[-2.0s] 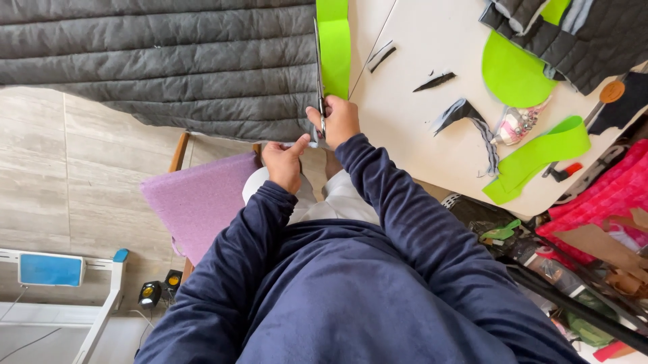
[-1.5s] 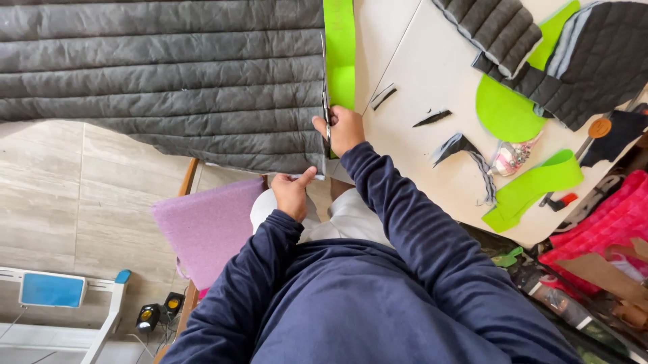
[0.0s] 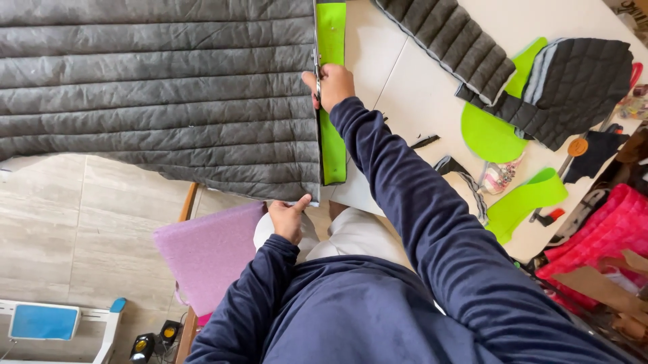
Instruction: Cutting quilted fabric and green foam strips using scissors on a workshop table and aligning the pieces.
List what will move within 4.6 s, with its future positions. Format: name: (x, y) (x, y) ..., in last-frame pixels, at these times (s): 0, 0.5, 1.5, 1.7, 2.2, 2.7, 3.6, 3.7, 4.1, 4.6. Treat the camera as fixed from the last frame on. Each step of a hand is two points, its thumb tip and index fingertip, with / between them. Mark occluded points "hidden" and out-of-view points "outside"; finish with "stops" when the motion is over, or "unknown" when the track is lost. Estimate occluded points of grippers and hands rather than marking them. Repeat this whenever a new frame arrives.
large metal scissors with black handles: (317, 63) (325, 68) (388, 17) (375, 14) (372, 10) (372, 4) (360, 4) (364, 5) (419, 82) (426, 94)
narrow green foam strip: (332, 121) (332, 121) (332, 121) (332, 121) (332, 121) (332, 121) (332, 121) (332, 121) (338, 99) (393, 128)
narrow grey quilted strip: hidden hidden hidden hidden hidden hidden hidden hidden (329, 95) (411, 103)
large grey quilted fabric sheet: (167, 86) (146, 78) (195, 34) stops
left hand: (311, 195)/(300, 204) (309, 195)/(299, 193) (343, 72)/(344, 37) (343, 72)/(343, 36) (341, 68)/(342, 34) (339, 68)/(341, 39) (346, 66)/(349, 31) (347, 67)/(350, 31) (343, 58)/(326, 28) (415, 128)/(412, 93)
right hand: (305, 77)/(317, 94) (313, 87)/(317, 94) (404, 37)/(404, 28) (394, 32)/(393, 23) (392, 22)/(394, 14) (394, 21)/outside (380, 18)/(386, 7) (383, 20)/(390, 6) (423, 113)/(433, 84) (430, 113)/(430, 101)

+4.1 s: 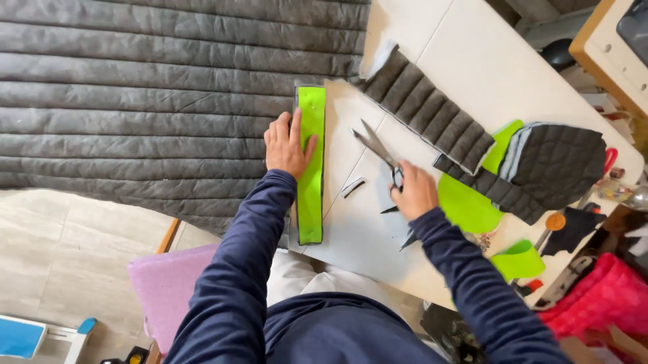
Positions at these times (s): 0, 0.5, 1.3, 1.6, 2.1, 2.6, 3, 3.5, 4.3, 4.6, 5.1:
large metal scissors with black handles: (388, 160) (391, 173) (395, 196) stops
narrow green foam strip: (311, 166) (359, 205) (416, 247) (426, 255) (409, 253) (379, 202) (399, 234) (390, 235) (384, 263) (385, 260) (463, 238)
narrow grey quilted strip: (298, 167) (353, 177) (416, 241) (423, 248) (409, 250) (390, 178) (379, 205) (372, 205) (374, 221) (380, 221) (358, 239)
left hand: (314, 135)/(298, 109) (370, 213)/(368, 182) (430, 247)/(420, 262) (443, 268)/(427, 299) (424, 256)/(416, 278) (378, 254)/(371, 252) (392, 265)/(385, 267) (373, 258)/(367, 266) (356, 268)/(366, 263) (373, 285)/(378, 244) (365, 248)/(355, 217)
right hand: (391, 188)/(401, 163) (387, 199)/(389, 186) (493, 273)/(493, 272) (484, 243)/(480, 244) (440, 283)/(443, 234) (430, 266)/(432, 260) (398, 295)/(402, 289) (492, 258)/(495, 262) (402, 270)/(398, 266) (405, 267)/(405, 266) (464, 256)/(479, 258)

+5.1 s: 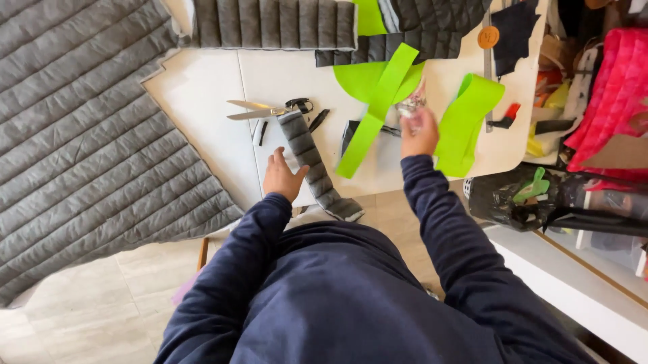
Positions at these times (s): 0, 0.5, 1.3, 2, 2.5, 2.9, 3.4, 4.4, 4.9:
narrow grey quilted strip: (313, 167) (313, 167) (370, 79) outside stops
dark quilted fabric strip: (390, 49) (390, 49) outside (500, 14) (500, 14) hidden hidden hidden hidden
wide green foam strip: (467, 121) (467, 121) (467, 121) (460, 114) (553, 146) (269, 157) (87, 130) (137, 132) (147, 142)
left hand: (308, 168)/(282, 148) (309, 159)/(293, 155) (384, 92)/(364, 104) (406, 68)/(401, 55) (341, 177)/(338, 170) (152, 165)/(213, 113) outside (177, 197)/(161, 188) (70, 89)/(30, 81)
right hand: (402, 118)/(415, 111) (376, 67)/(382, 49) outside (464, 119)/(488, 117) (571, 134)/(585, 101) (282, 132)/(256, 103) (154, 142)/(144, 122) (183, 152)/(178, 144) (199, 162)/(195, 158)

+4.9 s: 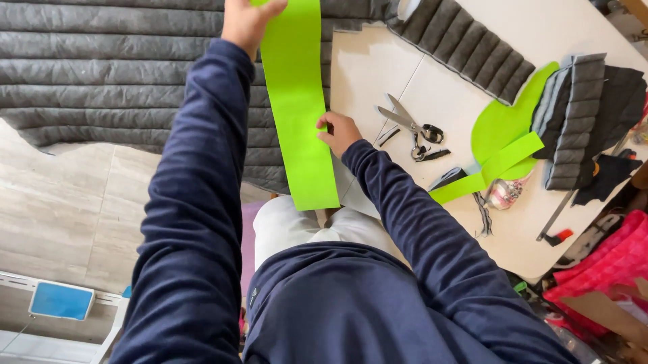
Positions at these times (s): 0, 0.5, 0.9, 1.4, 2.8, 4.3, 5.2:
narrow green foam strip: (486, 174) (486, 174) (486, 174) (486, 174) (486, 174) (509, 184) outside
wide green foam strip: (297, 91) (303, 98) (307, 104) (298, 108) (302, 146) (289, 109) (281, 97)
right hand: (320, 133)/(319, 128) (342, 128)/(344, 123) (358, 142)/(362, 133) (328, 69)/(330, 65) (324, 170)/(328, 159) (463, 192)/(459, 197) (510, 192)/(514, 191)

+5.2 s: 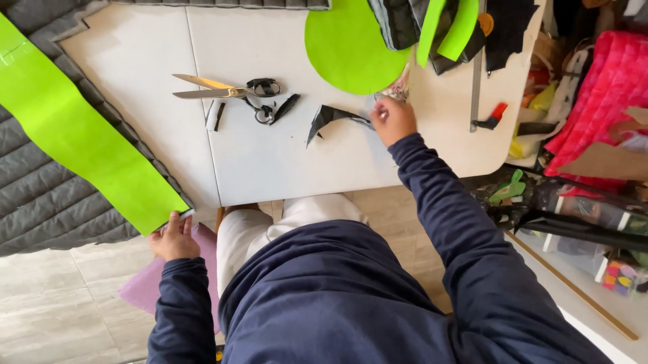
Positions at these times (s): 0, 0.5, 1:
wide green foam strip: (76, 136) (91, 132) (101, 141)
right hand: (376, 107)/(380, 103) (423, 74)/(425, 73) (429, 82)/(426, 83)

